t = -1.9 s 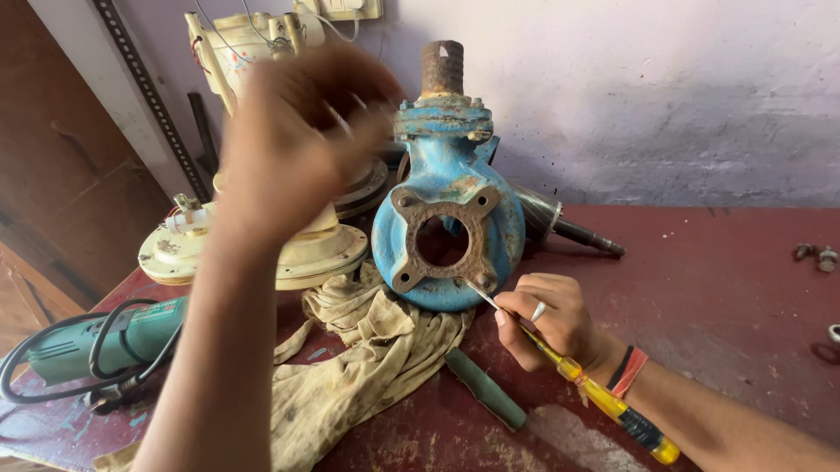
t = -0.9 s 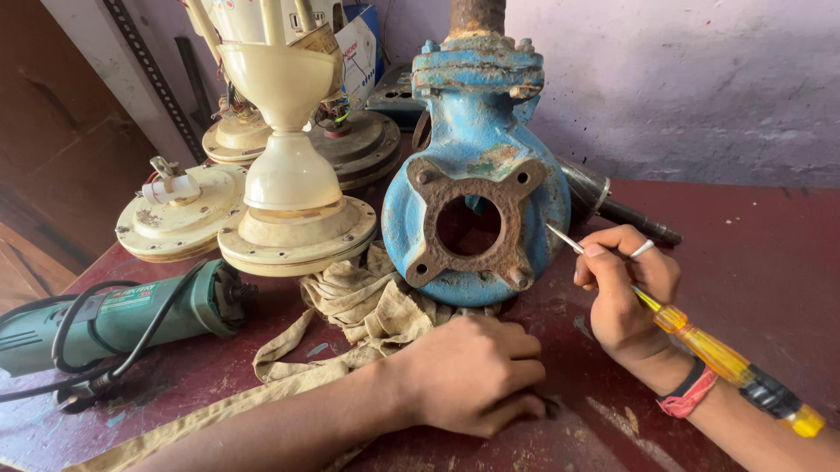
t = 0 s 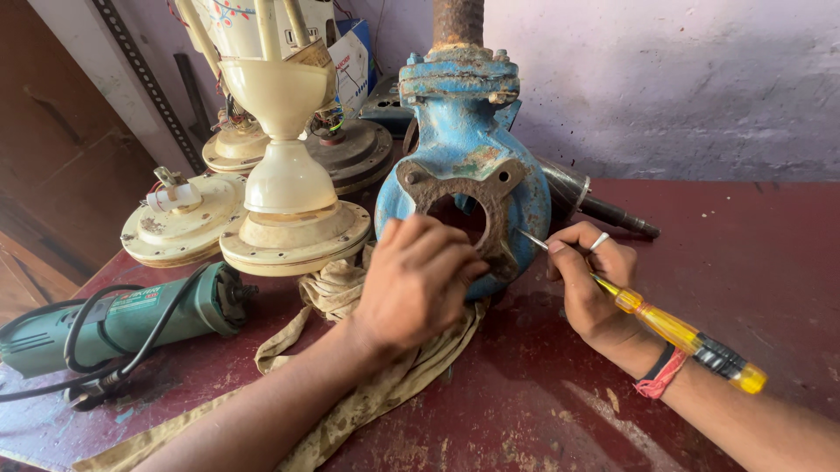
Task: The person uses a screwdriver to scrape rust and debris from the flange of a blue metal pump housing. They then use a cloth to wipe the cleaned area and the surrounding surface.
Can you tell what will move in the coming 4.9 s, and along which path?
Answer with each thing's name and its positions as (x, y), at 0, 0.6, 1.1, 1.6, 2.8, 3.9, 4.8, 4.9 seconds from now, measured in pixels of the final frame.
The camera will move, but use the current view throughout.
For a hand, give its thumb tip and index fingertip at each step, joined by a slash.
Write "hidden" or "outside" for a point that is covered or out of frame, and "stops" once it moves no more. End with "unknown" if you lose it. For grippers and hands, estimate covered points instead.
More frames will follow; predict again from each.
folded green sandpaper strip: (463, 280) (426, 217) hidden hidden (520, 161) (510, 140) (538, 168) (541, 171)
left hand: (473, 265)/(465, 254) (425, 224)/(411, 226) (451, 247)/(444, 249) (512, 212)/(495, 209) (513, 168)/(500, 151) (503, 183)/(478, 197) (509, 176)/(531, 165) (507, 169)/(526, 161)

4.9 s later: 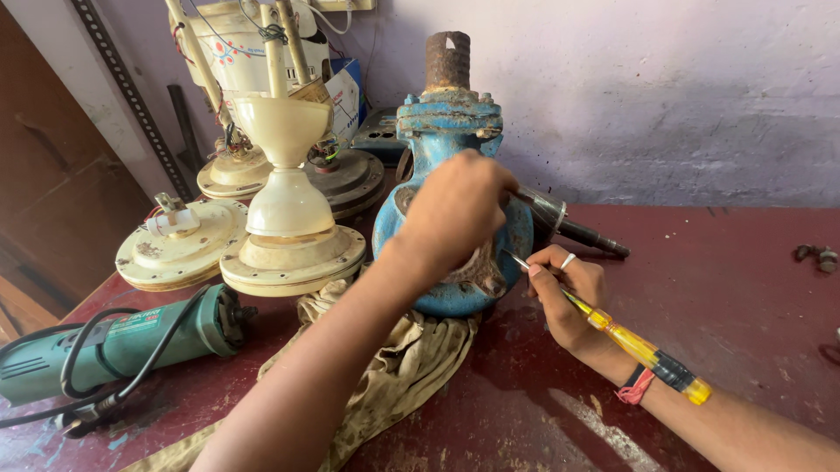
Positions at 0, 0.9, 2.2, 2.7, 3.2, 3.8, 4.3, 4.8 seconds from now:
yellow-handled screwdriver: (606, 324) (608, 326) (607, 328) (607, 324) (607, 325) (606, 326) (607, 329) (507, 448)
folded green sandpaper strip: (521, 197) (492, 182) (491, 201) (484, 197) (494, 182) (495, 183) (497, 190) (498, 201)
left hand: (491, 195)/(508, 188) (474, 191)/(474, 197) (467, 202)/(462, 205) (469, 198)/(474, 192) (487, 191)/(477, 194) (484, 192)/(476, 196) (483, 202)/(474, 202) (478, 207)/(474, 201)
right hand: (534, 269)/(526, 274) (536, 270)/(526, 279) (534, 271)/(526, 281) (535, 270)/(526, 278) (535, 270)/(526, 278) (536, 269)/(528, 278) (570, 256)/(568, 237) (497, 387)/(499, 388)

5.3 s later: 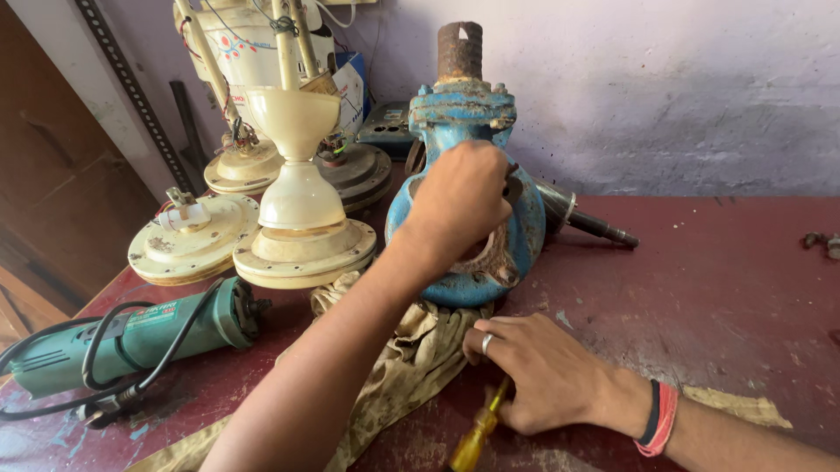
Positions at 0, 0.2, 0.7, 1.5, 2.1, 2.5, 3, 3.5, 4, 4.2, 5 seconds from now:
yellow-handled screwdriver: (484, 425) (464, 409) (451, 393) stops
folded green sandpaper strip: (511, 172) (511, 169) (547, 172) (533, 169) (487, 190) (516, 191) (505, 203) (500, 236) stops
left hand: (491, 192)/(487, 188) (493, 190)/(487, 187) (523, 185)/(531, 180) (511, 177)/(518, 170) (394, 84)/(393, 102) (392, 119)/(398, 122) (395, 118)/(402, 121) stops
right hand: (511, 401)/(484, 360) (506, 391)/(501, 370) (485, 392)/(482, 373) (538, 152)/(526, 150) (498, 191)/(513, 186) (500, 202)/(532, 165) (485, 210)/(525, 145) (485, 241)/(510, 128) (482, 252)/(517, 122) (494, 253)/(528, 121) (481, 257)/(509, 131)

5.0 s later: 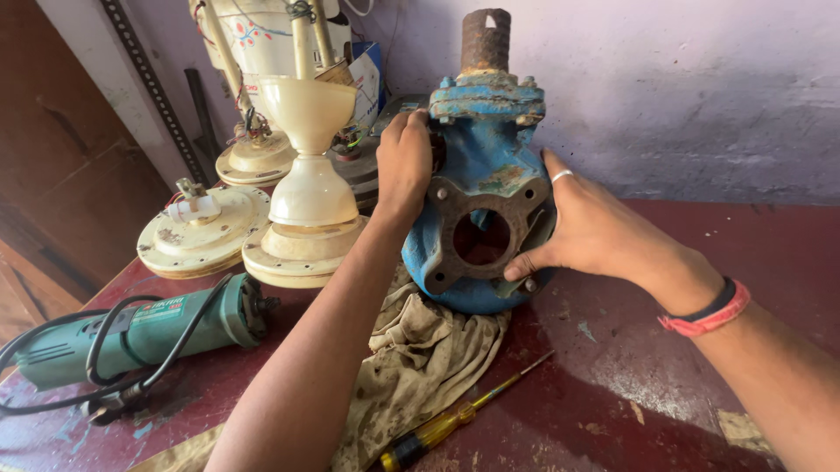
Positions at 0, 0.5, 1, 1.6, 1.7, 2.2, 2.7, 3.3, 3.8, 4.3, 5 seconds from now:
folded green sandpaper strip: (530, 246) (528, 253) (535, 217) (528, 252) (536, 213) (531, 219) (533, 220) (534, 236) (539, 238) (535, 237) (524, 279)
left hand: (416, 113)/(428, 121) (419, 111)/(429, 119) (419, 109)/(432, 121) (418, 114)/(433, 121) (417, 115)/(432, 121) (419, 116)/(433, 124) (419, 115)/(432, 123) (422, 114)/(434, 124) (420, 114)/(432, 123) (422, 117)/(427, 124) (549, 270)/(549, 252)
right hand: (506, 269)/(543, 132) (511, 273)/(540, 147) (509, 248)/(565, 136) (509, 268)/(555, 128) (513, 255)/(563, 130) (508, 258)/(559, 135) (503, 258)/(566, 109) (509, 263)/(573, 113) (515, 265)/(572, 119) (522, 252)/(552, 206) (536, 296)/(533, 279)

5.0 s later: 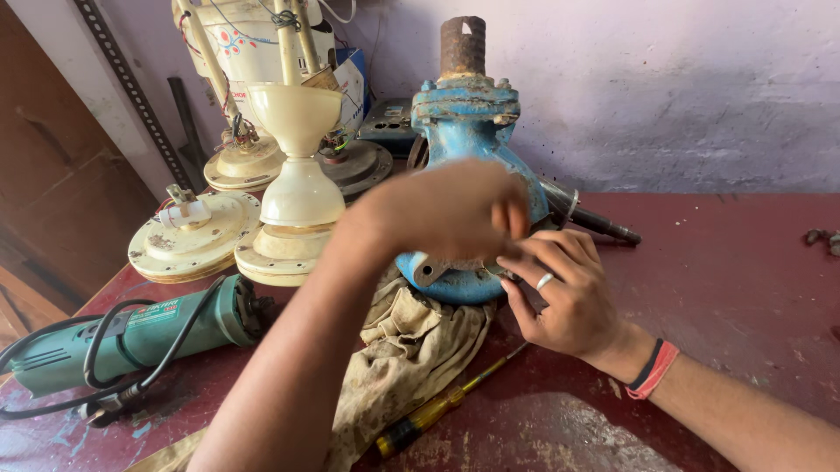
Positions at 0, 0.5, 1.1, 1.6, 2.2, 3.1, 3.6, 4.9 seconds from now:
folded green sandpaper strip: (499, 266) (511, 263) (511, 262) (518, 269) (518, 270) (515, 274) stops
left hand: (518, 254)/(518, 239) (490, 264)/(489, 260) (501, 264)/(497, 259) (510, 274)/(499, 260) (508, 274)/(495, 255) (488, 282)/(485, 274) (503, 277)/(493, 262) (498, 280)/(483, 276)
right hand: (510, 281)/(507, 265) (525, 263)/(526, 255) (523, 268)/(520, 259) (523, 268)/(524, 265) (521, 279)/(523, 282) (524, 277)/(527, 283) (518, 283)/(525, 306) (521, 283)/(521, 290)

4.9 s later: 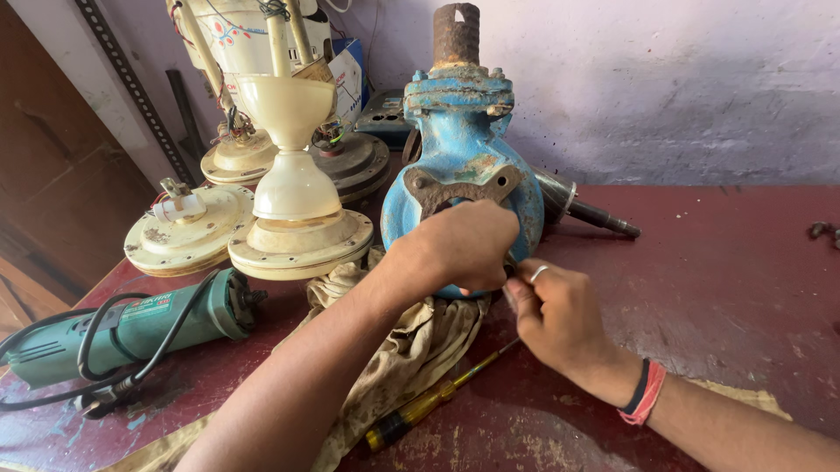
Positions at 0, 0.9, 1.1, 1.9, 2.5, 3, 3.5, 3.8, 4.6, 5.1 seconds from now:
folded green sandpaper strip: (509, 275) (508, 273) (504, 284) (508, 277) (504, 286) (505, 279) (529, 241) (446, 157) (440, 198) (470, 195)
left hand: (493, 278)/(478, 273) (487, 281)/(470, 286) (485, 276)/(474, 269) (489, 276)/(476, 275) (483, 275)/(469, 277) (482, 286)/(472, 289) (524, 249)/(552, 228) (425, 129)/(439, 117) (449, 157)/(416, 192) (424, 192)/(412, 194)
right hand: (517, 280)/(517, 288) (517, 275)/(518, 285) (512, 281)/(516, 299) (515, 274)/(511, 291) (509, 278)/(508, 293) (513, 276)/(512, 292) (532, 255)/(527, 258) (521, 262)/(519, 248) (506, 269)/(506, 261) (501, 271)/(499, 270)

